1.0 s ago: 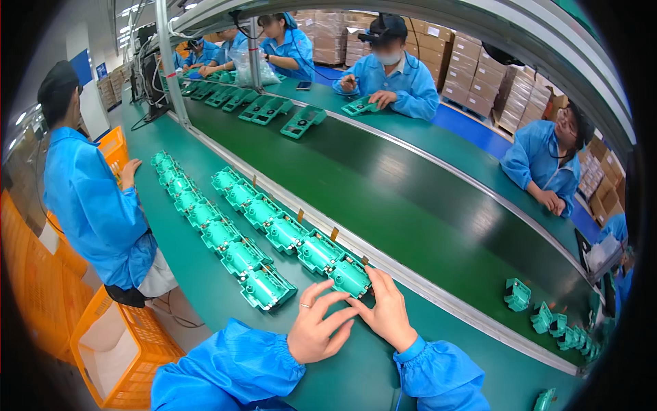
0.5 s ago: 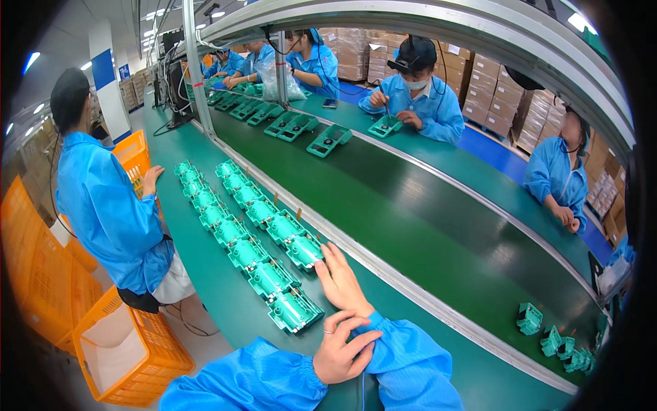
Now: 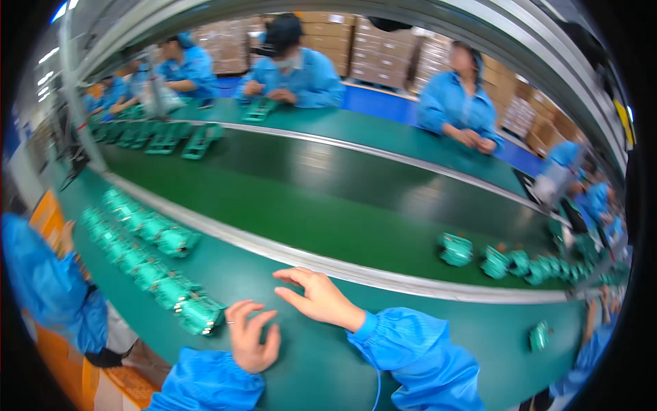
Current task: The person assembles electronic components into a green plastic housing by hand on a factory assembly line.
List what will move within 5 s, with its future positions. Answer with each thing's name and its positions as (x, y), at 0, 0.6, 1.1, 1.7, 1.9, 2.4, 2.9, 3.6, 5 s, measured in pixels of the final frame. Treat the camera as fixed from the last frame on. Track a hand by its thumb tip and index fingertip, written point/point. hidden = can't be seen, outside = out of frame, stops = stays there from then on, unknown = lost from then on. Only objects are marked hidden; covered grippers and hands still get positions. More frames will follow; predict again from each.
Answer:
green plastic housing with orange ribbon cable: (455, 250) (456, 249) (404, 308) (399, 303) (401, 306) (405, 309) (392, 308) (381, 325) (274, 272)
green plastic housing with orange ribbon cable: (495, 263) (495, 263) (495, 263) (495, 263) (495, 263) (495, 263) (495, 263) (495, 263) (406, 312)
left hand: (276, 330)/(275, 316) (388, 334)/(393, 317) (378, 336)/(373, 288) (370, 325)/(366, 285) (372, 328)/(370, 288) (370, 333)/(374, 297) (385, 350)/(368, 290) (343, 310)/(382, 311) (377, 336)/(372, 291)
right hand: (282, 291)/(281, 273) (448, 267)/(467, 231) (395, 336)/(418, 296) (417, 319)/(409, 294) (417, 321)/(402, 301) (421, 323)/(406, 301) (400, 340)/(400, 313) (381, 362)/(414, 306) (392, 341)/(420, 297)

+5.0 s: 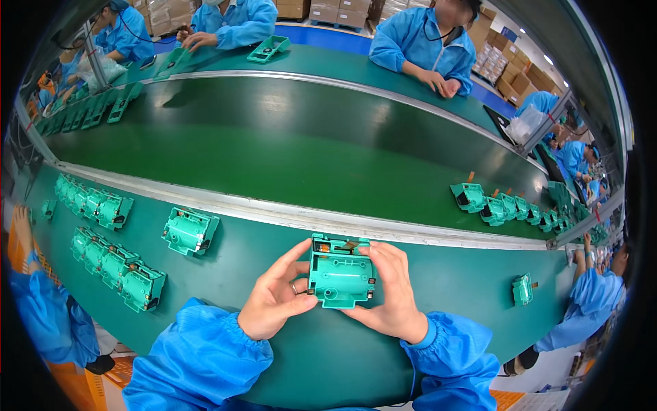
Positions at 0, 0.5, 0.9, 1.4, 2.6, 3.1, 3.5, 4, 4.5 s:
green plastic housing with orange ribbon cable: (341, 272) (338, 265) (338, 269) (339, 268) (346, 277) (314, 287) (314, 300) (282, 269) (219, 238)
left hand: (317, 300)/(308, 241) (309, 297)/(295, 233) (309, 300)/(298, 236) (311, 302)/(301, 238) (317, 317)/(311, 250) (264, 276)/(324, 269) (267, 290)/(321, 275) (297, 291)/(290, 240) (235, 255)/(217, 218)
right hand: (341, 302)/(365, 248) (374, 275)/(368, 264) (376, 274)/(370, 274) (376, 277)/(373, 278) (376, 286)/(361, 270) (335, 328)/(368, 256) (330, 334)/(357, 271) (343, 302)/(367, 252) (350, 288)/(358, 258)

